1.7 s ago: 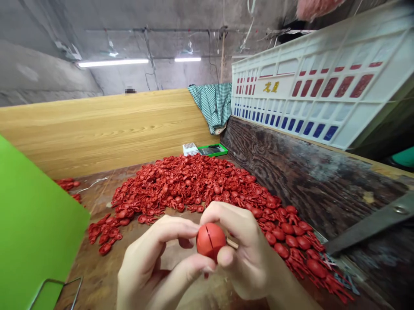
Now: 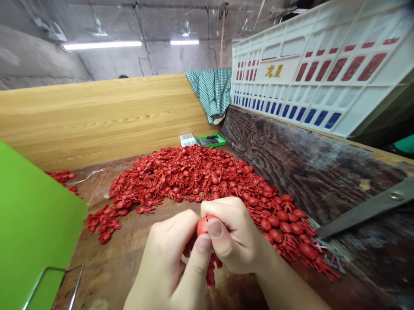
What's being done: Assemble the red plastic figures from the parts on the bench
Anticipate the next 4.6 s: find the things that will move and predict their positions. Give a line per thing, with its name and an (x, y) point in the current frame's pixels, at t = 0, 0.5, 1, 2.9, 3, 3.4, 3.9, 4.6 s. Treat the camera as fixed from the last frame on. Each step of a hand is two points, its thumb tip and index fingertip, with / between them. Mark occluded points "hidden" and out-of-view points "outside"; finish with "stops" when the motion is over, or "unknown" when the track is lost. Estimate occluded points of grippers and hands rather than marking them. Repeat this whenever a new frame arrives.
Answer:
red plastic figure: (206, 230) (204, 227) (198, 221) (193, 233) (193, 226) (194, 220) (198, 209) (196, 205)
left hand: (214, 236)/(204, 261) (207, 226)/(205, 258) (198, 223)/(193, 250) (186, 205)/(182, 247) (193, 207)/(189, 243) (195, 213)/(203, 211) (189, 226)/(175, 199) (197, 226)/(187, 202)
right hand: (202, 232)/(223, 243) (202, 216)/(219, 239) (197, 234)/(207, 241) (202, 230)/(182, 212) (204, 225)/(185, 209) (201, 229)/(188, 206) (208, 228)/(205, 184) (202, 226)/(203, 201)

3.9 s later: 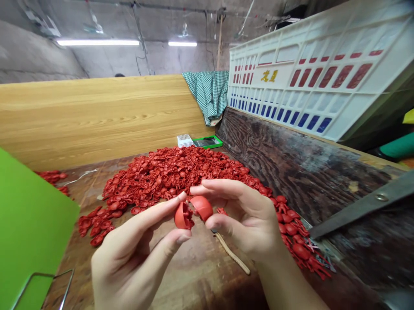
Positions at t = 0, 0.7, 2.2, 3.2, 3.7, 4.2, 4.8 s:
red plastic figure: (195, 211) (194, 207) (193, 211) (197, 259) (190, 261) (204, 215) (197, 209)
left hand: (186, 228)/(172, 201) (194, 228)/(185, 204) (182, 235)/(196, 217) (216, 308)/(195, 192) (242, 276)/(213, 209) (196, 226)/(201, 193) (196, 215)/(193, 197)
right hand: (206, 230)/(203, 185) (200, 228)/(201, 202) (201, 225)/(199, 209) outside/(172, 254) (177, 290)/(165, 263) (210, 222)/(185, 194) (190, 229)/(187, 199)

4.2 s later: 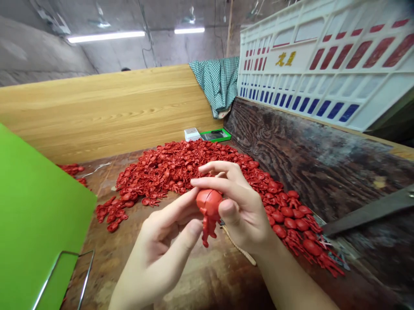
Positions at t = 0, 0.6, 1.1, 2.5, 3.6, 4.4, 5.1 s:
red plastic figure: (209, 206) (202, 200) (206, 205) (184, 194) (199, 200) stops
left hand: (201, 217)/(206, 185) (201, 206)/(199, 189) (202, 199)/(210, 193) (186, 196)/(185, 183) (195, 212)/(200, 190) (198, 211)/(204, 186) (190, 210)/(194, 180)
right hand: (215, 213)/(191, 186) (196, 219)/(193, 191) (199, 229)/(197, 196) (190, 211)/(178, 181) (198, 210)/(194, 190) (207, 215)/(205, 202) (206, 216)/(203, 199)

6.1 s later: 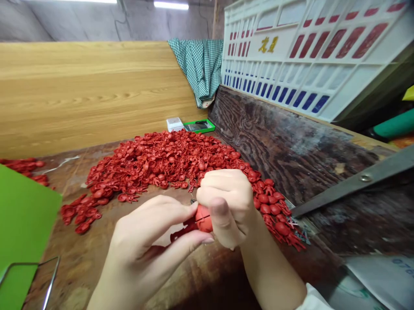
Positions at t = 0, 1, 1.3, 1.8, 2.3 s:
red plastic figure: (202, 220) (192, 201) (164, 192) (150, 222) (147, 237)
left hand: (202, 236)/(199, 217) (183, 205)/(176, 195) (147, 186)/(149, 175) (158, 263)/(151, 166) (181, 226)/(178, 202)
right hand: (210, 206)/(217, 220) (188, 207)/(199, 207) (153, 220)/(167, 189) (139, 255)/(140, 242) (118, 267)/(142, 260)

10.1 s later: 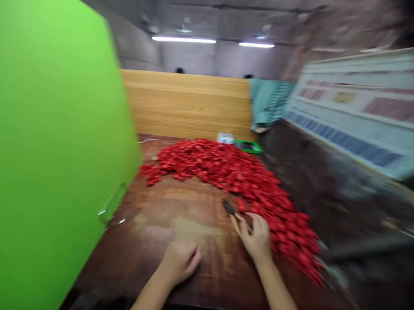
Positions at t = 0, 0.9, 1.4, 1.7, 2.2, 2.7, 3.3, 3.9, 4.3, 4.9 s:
red plastic figure half: hidden hidden (182, 181) (184, 181) (189, 181) (192, 181) (201, 191) (196, 184) (195, 184) (203, 192)
red plastic figure half: hidden hidden hidden hidden hidden hidden hidden hidden (217, 176) (207, 189)
left hand: (199, 250)/(196, 263) (182, 180)/(177, 173) (185, 183)/(182, 183) (192, 180)/(186, 178) (195, 183)/(188, 179) (196, 184)/(192, 180) (205, 194)/(201, 191) (198, 181)/(199, 181) (195, 177)/(197, 179) (204, 191)/(206, 186)
right hand: (238, 219)/(240, 215) (248, 221)/(244, 225) (247, 224)/(243, 226) (235, 200)/(233, 201) (217, 179)/(219, 176) (213, 176)/(217, 177) (217, 187)/(218, 187) (220, 182)/(218, 183) (210, 174)/(213, 174) (208, 187)/(208, 187)

